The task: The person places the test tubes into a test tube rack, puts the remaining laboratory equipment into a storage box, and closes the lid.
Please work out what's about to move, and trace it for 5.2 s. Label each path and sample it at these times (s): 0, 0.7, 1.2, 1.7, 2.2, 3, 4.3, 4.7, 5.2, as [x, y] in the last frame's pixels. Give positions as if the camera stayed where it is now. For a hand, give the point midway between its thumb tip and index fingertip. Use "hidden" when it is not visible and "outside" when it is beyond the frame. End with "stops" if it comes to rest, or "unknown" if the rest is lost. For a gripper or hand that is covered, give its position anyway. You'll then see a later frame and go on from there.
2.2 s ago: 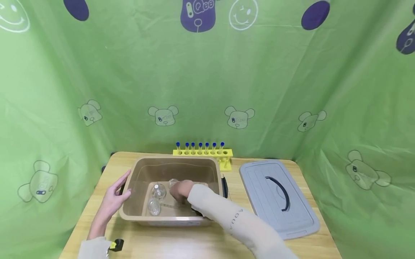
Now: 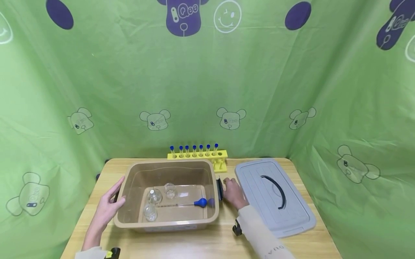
brown plastic storage box: [169, 196] [169, 196] [172, 196] [181, 195] [191, 194] [196, 193] stops
metal tweezers: hidden hidden [229, 174] [241, 167] [237, 157] [210, 174] [208, 196] stops
left hand: [137, 186] [137, 186] [140, 186] [149, 185] [158, 184] [166, 182] stops
right hand: [234, 185] [233, 187] [243, 179] [252, 169] [248, 160] [220, 176] [221, 190] stops

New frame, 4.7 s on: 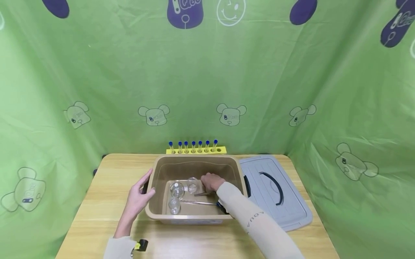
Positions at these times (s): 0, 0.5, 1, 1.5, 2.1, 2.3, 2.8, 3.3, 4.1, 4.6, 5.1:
gray lid with black handle: [272, 191] [272, 191] [272, 191] [272, 191] [272, 191] [272, 191] [272, 191] [273, 193] [272, 194] [275, 196] [279, 199]
right hand: [220, 188] [219, 188] [218, 181] [227, 167] [261, 159] [270, 163] [284, 179] [287, 186] [285, 186] [287, 187] [293, 187]

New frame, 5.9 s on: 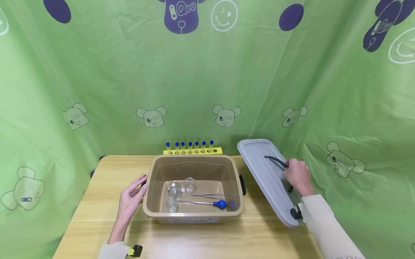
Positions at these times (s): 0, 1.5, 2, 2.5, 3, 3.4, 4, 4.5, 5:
gray lid with black handle: [274, 181] [221, 176] [209, 181] [197, 186] [192, 186] stops
right hand: [295, 168] [241, 156] [228, 162] [213, 167] [203, 167] [203, 167] [207, 162] [242, 156] [249, 174]

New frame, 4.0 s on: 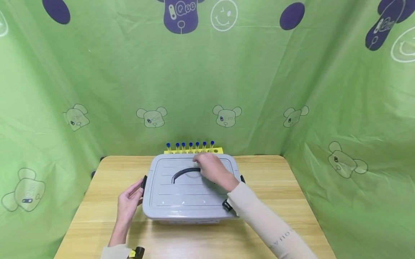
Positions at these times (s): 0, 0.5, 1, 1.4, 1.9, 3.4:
right hand: [207, 162] [243, 156] [249, 174] stops

